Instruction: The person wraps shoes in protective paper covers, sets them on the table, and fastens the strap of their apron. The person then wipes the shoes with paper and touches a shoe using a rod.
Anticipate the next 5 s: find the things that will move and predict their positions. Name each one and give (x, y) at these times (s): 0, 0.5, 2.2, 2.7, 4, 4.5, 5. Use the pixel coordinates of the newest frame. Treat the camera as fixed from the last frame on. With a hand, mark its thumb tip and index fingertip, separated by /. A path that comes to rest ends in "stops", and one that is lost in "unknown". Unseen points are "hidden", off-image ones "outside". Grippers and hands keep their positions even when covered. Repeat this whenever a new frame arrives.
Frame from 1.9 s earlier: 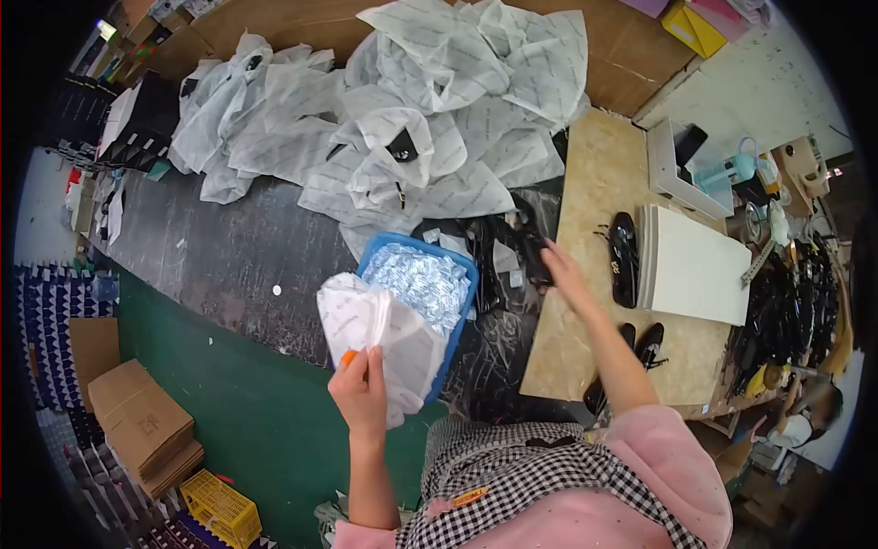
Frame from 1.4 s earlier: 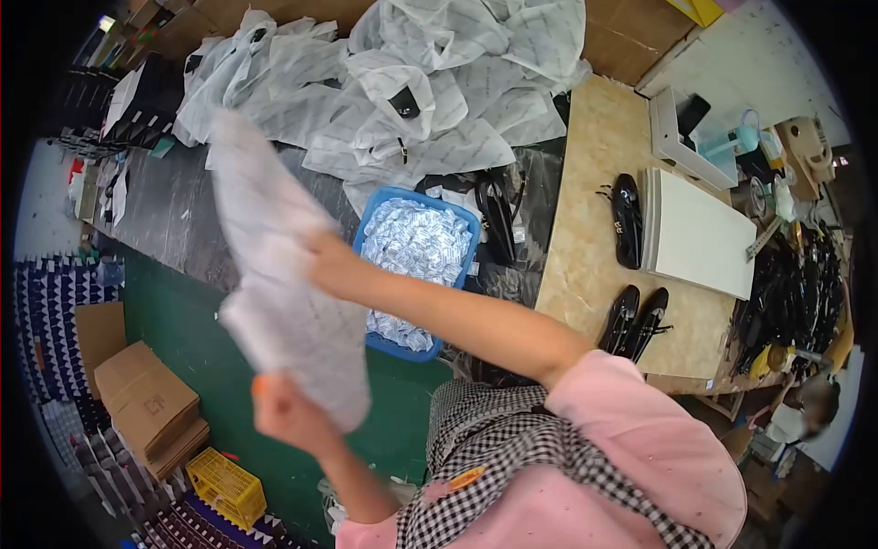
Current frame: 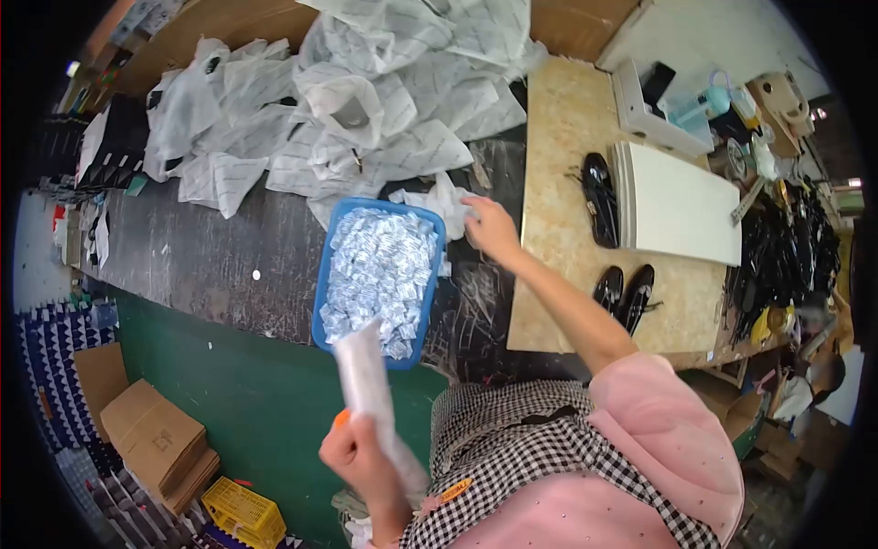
stack of white printed shoe covers: (370, 398) (483, 326) (515, 328) (465, 346) (480, 331) stops
crumpled white shoe cover: (442, 205) (470, 205) (470, 205) (470, 205) (580, 274) (578, 296) (453, 269)
left hand: (358, 415)/(364, 431) (493, 321)/(485, 343) (580, 368)/(570, 375) (512, 345)/(506, 355) (544, 314)/(536, 281) (510, 283)/(505, 251) (466, 266)/(457, 240)
right hand: (461, 223)/(454, 209) (622, 331)/(630, 319) (568, 335)/(553, 318) (543, 284)/(534, 271) (592, 260)/(582, 250) (602, 281)/(597, 270) (601, 229)/(615, 209)

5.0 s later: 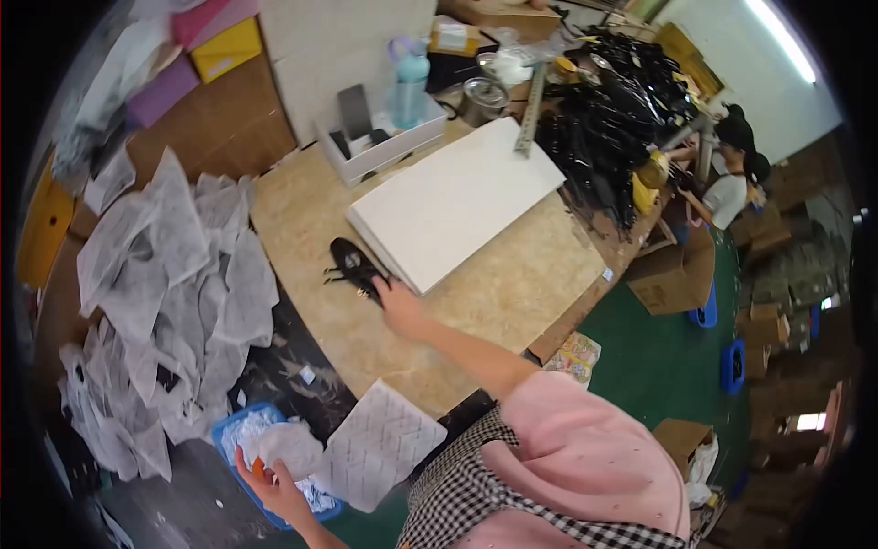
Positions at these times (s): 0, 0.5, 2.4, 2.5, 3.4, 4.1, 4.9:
crumpled white shoe cover: (285, 449) (295, 429) hidden hidden hidden hidden hidden
black patent shoe: (361, 270) (370, 443) hidden hidden hidden hidden hidden
left hand: (268, 463)/(253, 449) (285, 432)/(276, 421) unknown
right hand: (380, 307)/(377, 280) (438, 434)/(406, 428) unknown

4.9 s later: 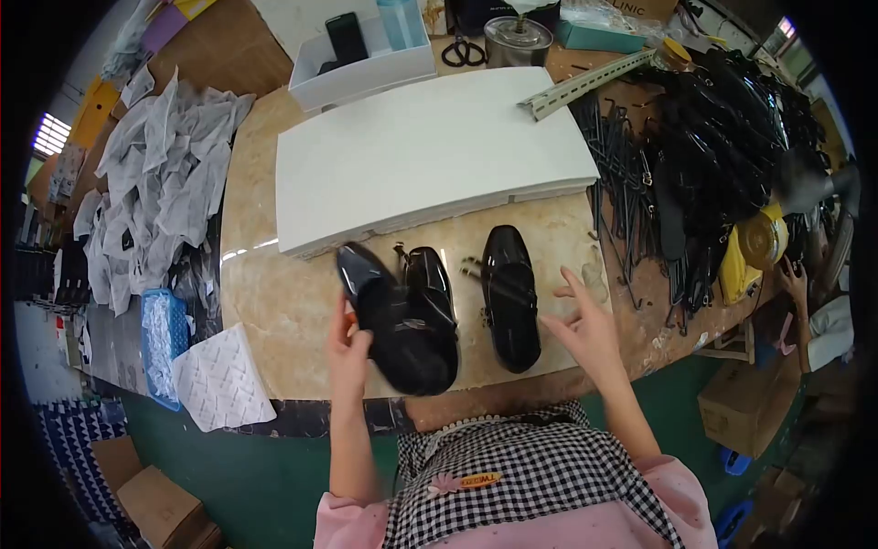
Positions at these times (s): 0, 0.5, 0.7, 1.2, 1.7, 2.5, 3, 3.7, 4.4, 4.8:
black patent strap shoe: (391, 323) (421, 348) stops
black patent strap shoe: (510, 298) (528, 299) (518, 298) stops
left hand: (365, 332)/(345, 294) (366, 310)/(337, 276) (429, 258)/(422, 247) (397, 518)/(393, 518) (403, 512)/(399, 511) (418, 537)/(415, 535) (425, 528)/(422, 526) (425, 513)/(423, 508) (434, 519)/(421, 514) (433, 513)/(442, 519)
right hand: (544, 318)/(550, 293) (551, 311)/(550, 286) (555, 305)/(552, 277) (622, 349)/(616, 331) (595, 509)/(590, 512) (587, 517)/(581, 521) (584, 505)/(578, 508) (583, 500)/(579, 494) (588, 474)/(590, 476) (528, 443)/(537, 445)

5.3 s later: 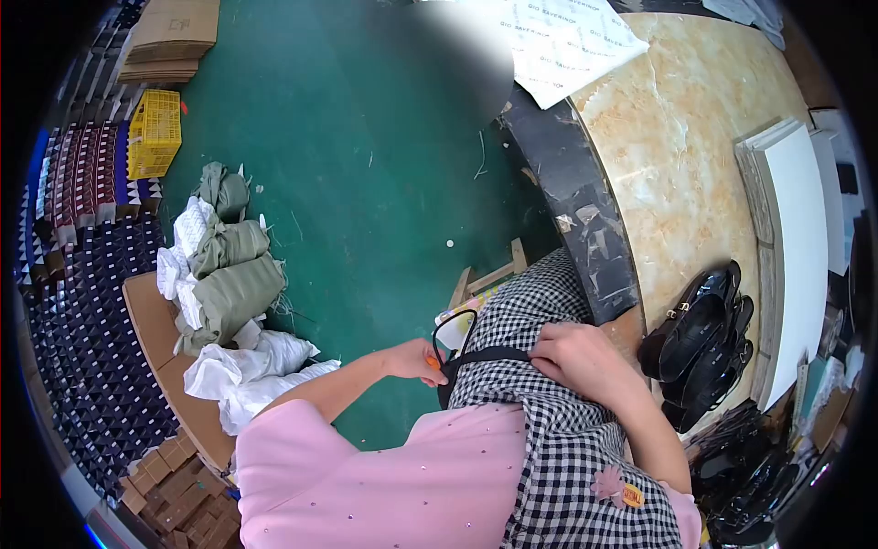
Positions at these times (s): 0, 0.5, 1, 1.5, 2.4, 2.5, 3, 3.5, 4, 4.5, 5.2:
left hand: (446, 382)/(438, 376) (462, 343)/(459, 334) (435, 342)/(427, 346) (443, 333)/(439, 342) (451, 327)/(445, 335) (447, 329)/(443, 336) (455, 324)/(454, 331) (467, 321)/(460, 329) (466, 322)/(459, 328) (470, 321)/(464, 328) (470, 316)/(468, 323)
right hand: (539, 366)/(542, 358) (582, 381)/(580, 366) (478, 327)/(467, 318) (468, 354)/(468, 349) (487, 330)/(478, 315) (487, 329)/(479, 318) (478, 354)/(475, 352) (498, 339)/(502, 333) (481, 362)/(483, 352) (474, 348)/(471, 338) (464, 362)/(457, 347)

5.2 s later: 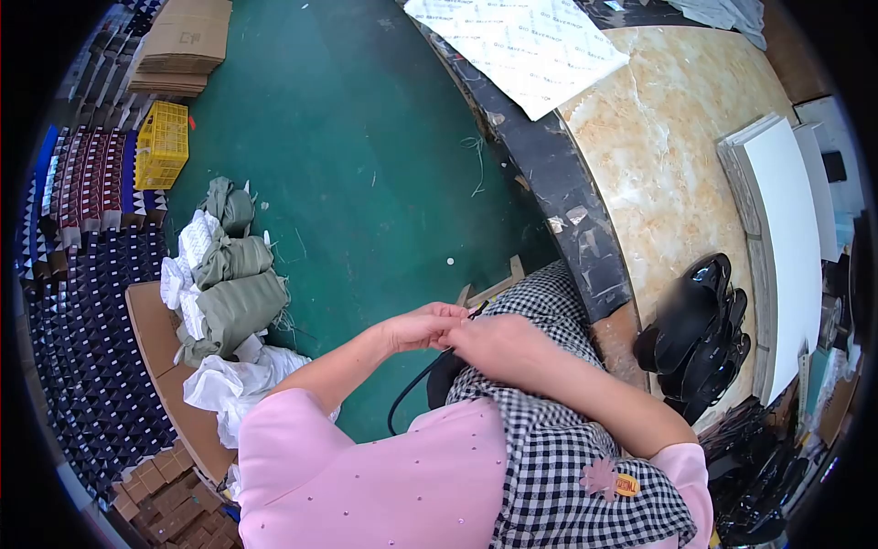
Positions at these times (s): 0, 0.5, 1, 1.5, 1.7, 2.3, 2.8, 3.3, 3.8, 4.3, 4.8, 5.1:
black patent strap shoe: (720, 372) (720, 372) (720, 372) (720, 372) (720, 372) (720, 372) (720, 372) (732, 408) (781, 417) (781, 417) (747, 391) (741, 389)
white stuffing paper: hidden hidden hidden hidden hidden hidden hidden (805, 324) (796, 281) (713, 444) (709, 405) (737, 381)
left hand: (468, 316)/(467, 322) (465, 323)/(464, 330) (456, 329)/(454, 333) (468, 326)/(465, 332) (475, 326)/(472, 336) (517, 340)/(508, 314) (423, 354)/(425, 344) (672, 318)/(645, 311) (798, 285)/(813, 271) (731, 433)/(739, 430) (676, 436)/(682, 423) (676, 420)/(681, 411)
right hand: (462, 354)/(456, 341) (481, 315)/(469, 326) (506, 332)/(495, 322) (478, 348)/(472, 341) (486, 333)/(492, 322) (640, 335)/(639, 328) (659, 460)/(667, 455) (698, 420)/(709, 408) (707, 426)/(721, 416) (729, 420)/(724, 391) (706, 412)/(721, 395) (731, 388)/(754, 376)

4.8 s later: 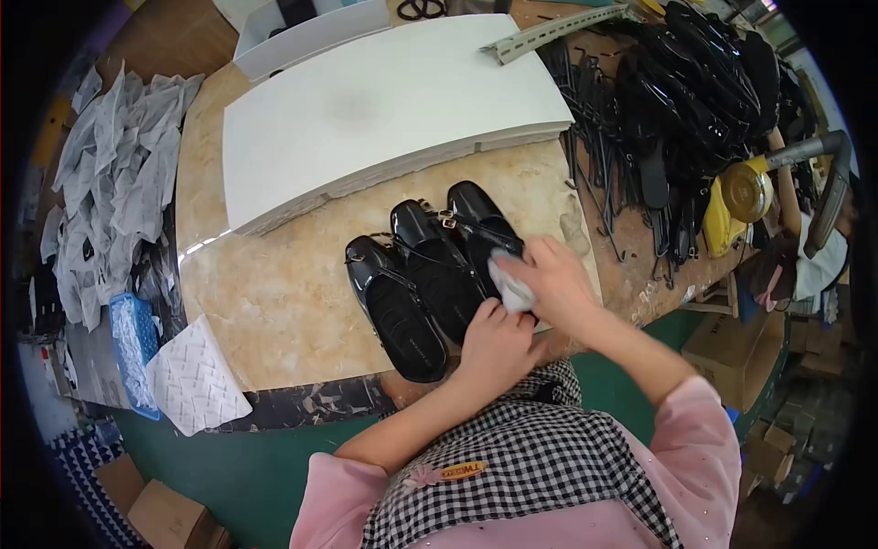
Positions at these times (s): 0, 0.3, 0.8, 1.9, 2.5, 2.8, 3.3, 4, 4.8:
black patent strap shoe: (394, 307) (394, 307) (394, 307) (394, 307) (394, 307) (394, 307) (394, 307) (364, 292) (359, 320)
black patent strap shoe: (487, 240) (487, 245) (471, 226) (471, 226) (471, 226) (486, 246) stops
white stuffing paper: (512, 283) (486, 238) (478, 222) stops
white stuffing paper: (391, 110) (391, 110) (385, 105) hidden (414, 246) stops
white stuffing paper: hidden hidden hidden (385, 113) (385, 113) (378, 104) (488, 356) (395, 323) (330, 297)
left hand: (539, 338)/(527, 324) (521, 330)/(513, 320) (397, 112)/(382, 84) (489, 350)/(478, 337) (471, 336)/(449, 337) (379, 102)/(366, 71) (460, 369)/(451, 361) (450, 373)/(435, 363) (347, 334)/(333, 311)
right hand: (526, 281)/(502, 263) (499, 240)/(489, 195) (538, 254)/(540, 209) (423, 271)/(408, 253) (428, 245)/(422, 205) (527, 333)/(520, 310) (444, 312)/(425, 297) (368, 308)/(370, 300) (612, 232)/(614, 210)

